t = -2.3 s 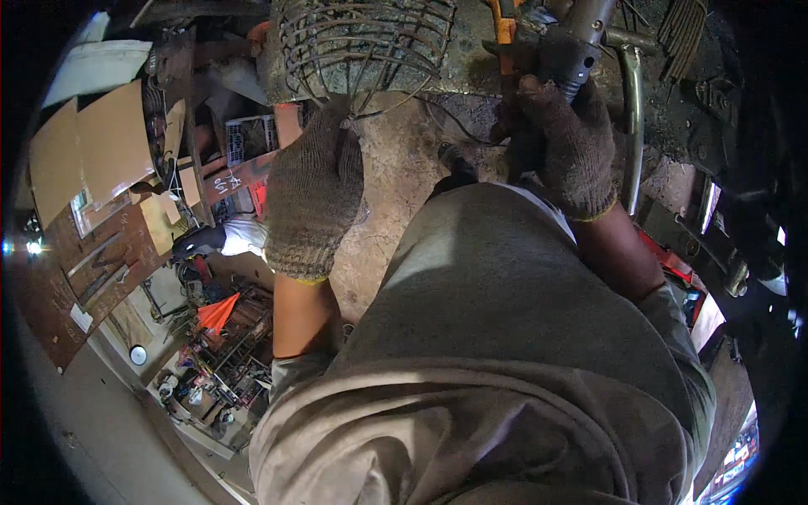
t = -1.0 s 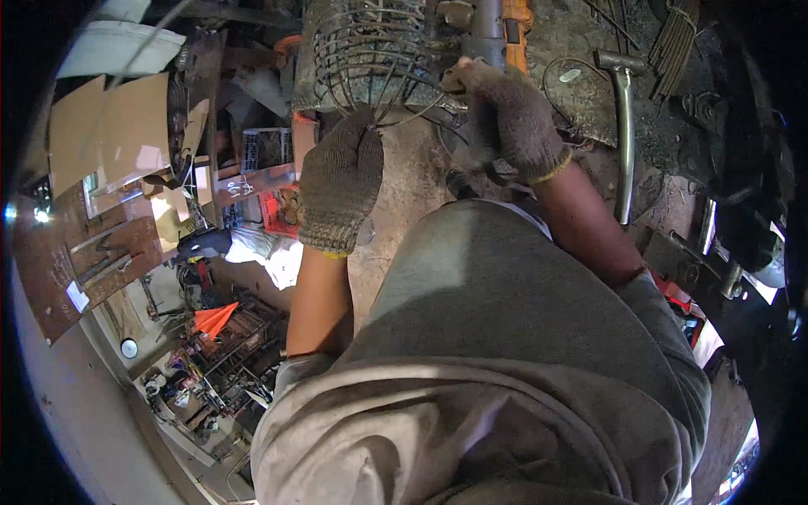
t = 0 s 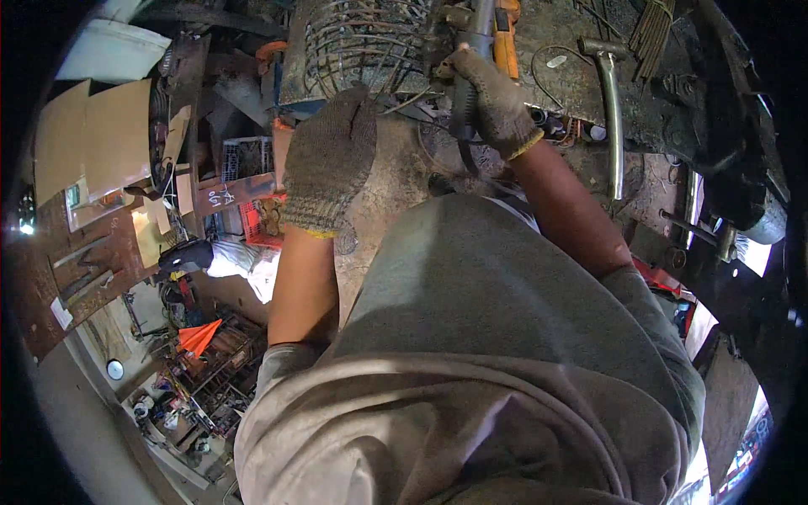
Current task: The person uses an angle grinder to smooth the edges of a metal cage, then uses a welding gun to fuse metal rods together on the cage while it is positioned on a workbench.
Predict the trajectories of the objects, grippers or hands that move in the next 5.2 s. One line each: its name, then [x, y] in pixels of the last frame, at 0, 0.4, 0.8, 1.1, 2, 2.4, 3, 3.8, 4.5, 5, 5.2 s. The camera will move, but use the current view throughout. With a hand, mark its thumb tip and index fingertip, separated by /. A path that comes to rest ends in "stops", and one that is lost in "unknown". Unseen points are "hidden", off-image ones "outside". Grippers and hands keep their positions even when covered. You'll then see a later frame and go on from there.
welding electrode holder with rod: [472, 57] [466, 47] [470, 45] [486, 50] [599, 60] [623, 94] [654, 164] [656, 185] [645, 175] stops
short thin metal rod: [376, 78] [376, 71] [377, 69] [375, 74] [358, 86] [376, 81] stops
right hand: [455, 57]/[443, 62] [450, 69]/[436, 53] [450, 62]/[445, 66] [472, 51]/[453, 66] [596, 82]/[566, 82] [607, 126]/[585, 106] [632, 198]/[618, 179] [645, 210]/[623, 191] [623, 212]/[611, 199] [617, 211]/[608, 195] [618, 209]/[609, 191]

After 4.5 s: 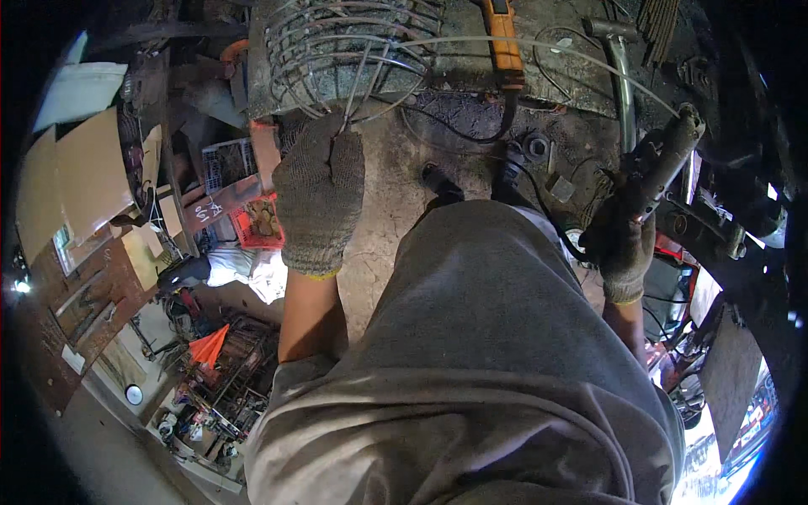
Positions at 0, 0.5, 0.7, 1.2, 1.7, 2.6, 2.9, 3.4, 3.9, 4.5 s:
welding electrode holder with rod: [656, 170] [655, 169] [654, 167] [654, 162] [653, 162] [655, 166] [655, 164] [653, 161] [661, 174] [715, 192]
right hand: [635, 212]/[620, 193] [630, 212]/[617, 188] [630, 209]/[618, 184] [625, 208]/[618, 181] [624, 209]/[615, 184] [627, 210]/[619, 178] [624, 211]/[618, 177] [625, 208]/[618, 181] [625, 223]/[623, 186] [664, 220]/[670, 189]

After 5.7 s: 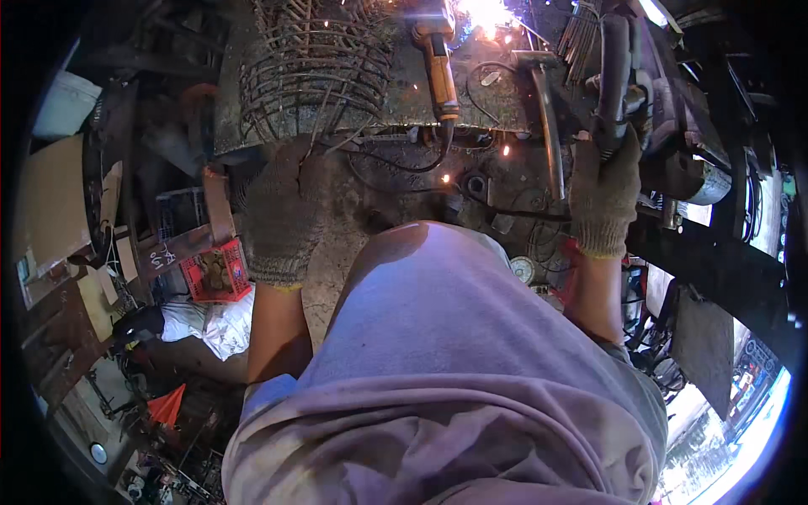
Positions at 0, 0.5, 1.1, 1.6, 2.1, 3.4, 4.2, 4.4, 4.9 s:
welding electrode holder with rod: [615, 82] [642, 123] [666, 170] [620, 175] [595, 163] [589, 163] [586, 158] [581, 153] [604, 166]
left hand: [314, 158]/[308, 141] [314, 154]/[307, 141] [320, 163]/[305, 147] [314, 155]/[306, 137] [314, 158]/[306, 144] [319, 161]/[311, 145] [315, 166]/[308, 154] [308, 184]/[301, 172] [307, 188]/[299, 168]
right hand: [586, 131]/[620, 120] [585, 148]/[631, 123] [601, 188]/[635, 173] [583, 215]/[583, 192] [566, 214]/[560, 190] [571, 204]/[557, 189] [566, 204]/[557, 189] [562, 200]/[548, 193] [570, 208]/[571, 188]

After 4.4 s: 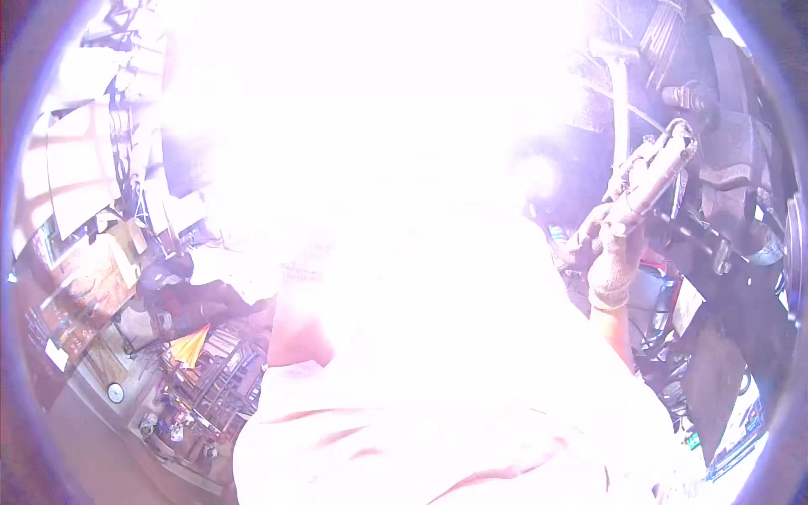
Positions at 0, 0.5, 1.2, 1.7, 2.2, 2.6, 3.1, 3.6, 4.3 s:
welding electrode holder with rod: [650, 177] [667, 191] [657, 183] [655, 184] [659, 186] [659, 189] [664, 193] [669, 197] [661, 189]
short thin metal rod: [367, 88] [371, 89] [376, 89] [374, 89] [372, 89] [394, 87] hidden hidden [410, 92]
left hand: [344, 161]/[337, 147] [344, 163]/[336, 140] [370, 144]/[360, 123] [373, 143]/[364, 120] [367, 151]/[359, 125] [382, 140]/[375, 116] [387, 149]/[374, 125] [379, 160]/[369, 134] [400, 141]/[389, 123]
right hand: [619, 226]/[605, 207] [624, 227]/[628, 202] [625, 231]/[617, 204] [622, 225]/[617, 197] [609, 234]/[619, 216] [629, 232]/[618, 210] [629, 232]/[617, 199] [615, 240]/[625, 222] [633, 232]/[624, 206]

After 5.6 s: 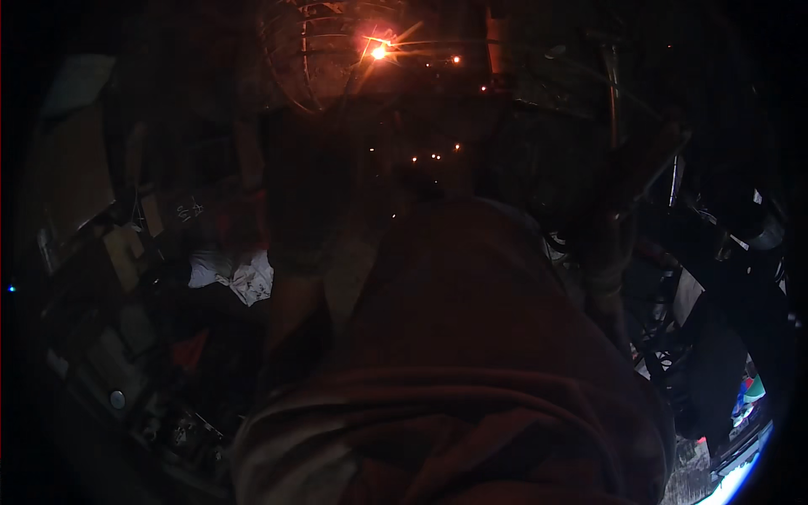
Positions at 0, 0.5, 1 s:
left hand: [341, 146]/[334, 123] [356, 129]/[346, 113] [357, 134]/[349, 119]
right hand: [596, 220]/[602, 200] [616, 208]/[604, 184] [619, 216]/[608, 185]

